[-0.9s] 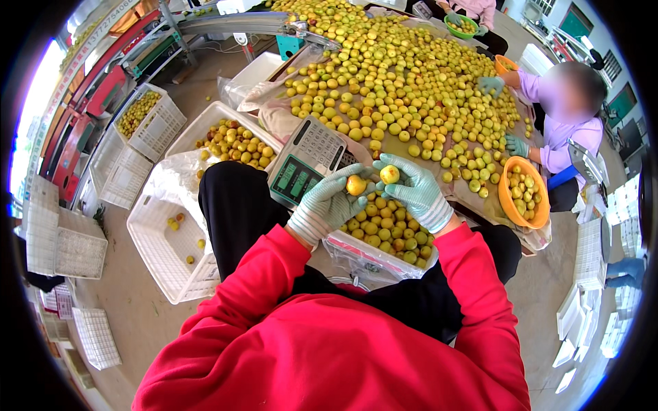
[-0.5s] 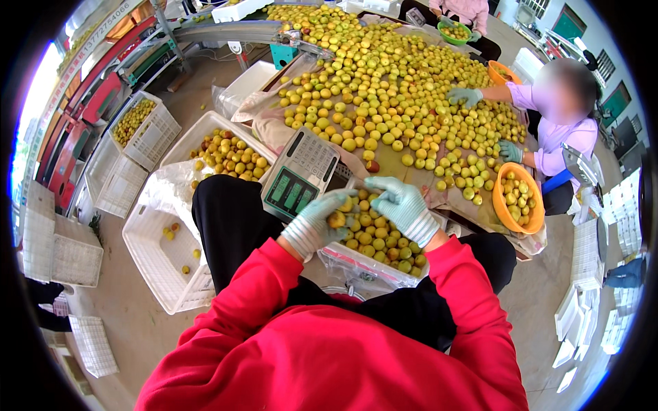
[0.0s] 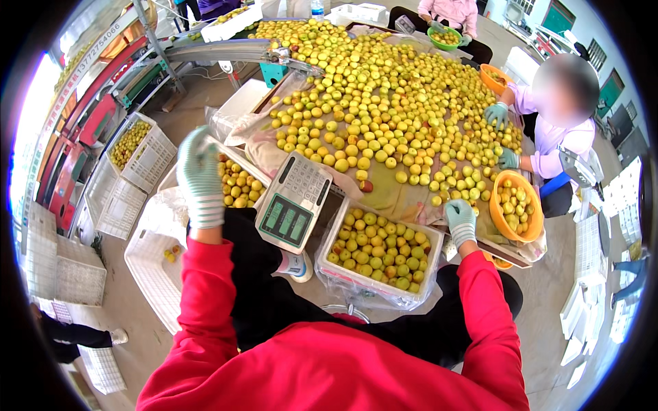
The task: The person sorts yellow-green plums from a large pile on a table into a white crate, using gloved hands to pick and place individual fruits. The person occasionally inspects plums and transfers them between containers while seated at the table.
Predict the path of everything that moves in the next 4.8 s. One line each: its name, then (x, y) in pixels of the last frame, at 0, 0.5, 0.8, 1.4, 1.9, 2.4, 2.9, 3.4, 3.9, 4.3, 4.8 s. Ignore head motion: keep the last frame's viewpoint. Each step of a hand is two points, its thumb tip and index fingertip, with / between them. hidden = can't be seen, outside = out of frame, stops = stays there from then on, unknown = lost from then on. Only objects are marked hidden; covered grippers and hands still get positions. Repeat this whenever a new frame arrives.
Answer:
left hand: (216, 149)/(209, 131) (337, 154)/(335, 148) (353, 151)/(350, 142) (401, 183)/(403, 159) (400, 183)/(399, 160) (392, 171)/(393, 148) (382, 162)/(369, 144) (384, 160)/(371, 143) (377, 157)/(368, 142) (377, 150)/(368, 133) unknown
right hand: (446, 207)/(447, 205) (446, 211)/(446, 218) (446, 211)/(447, 221) stops

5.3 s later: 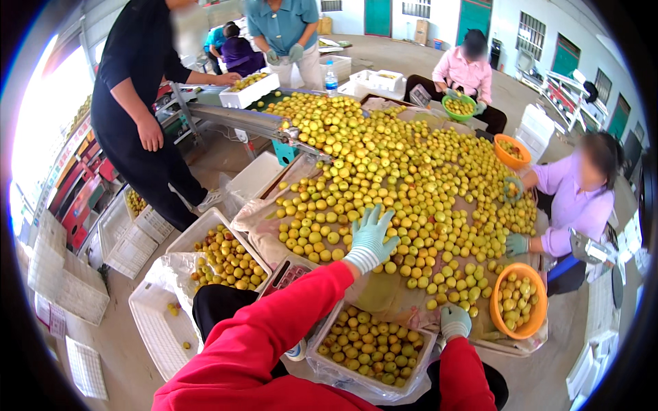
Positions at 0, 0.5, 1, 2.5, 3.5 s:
right hand: (446, 308)/(447, 314) (446, 306)/(447, 312) (446, 307)/(446, 312) (431, 307)/(437, 293) (431, 305)/(435, 291)

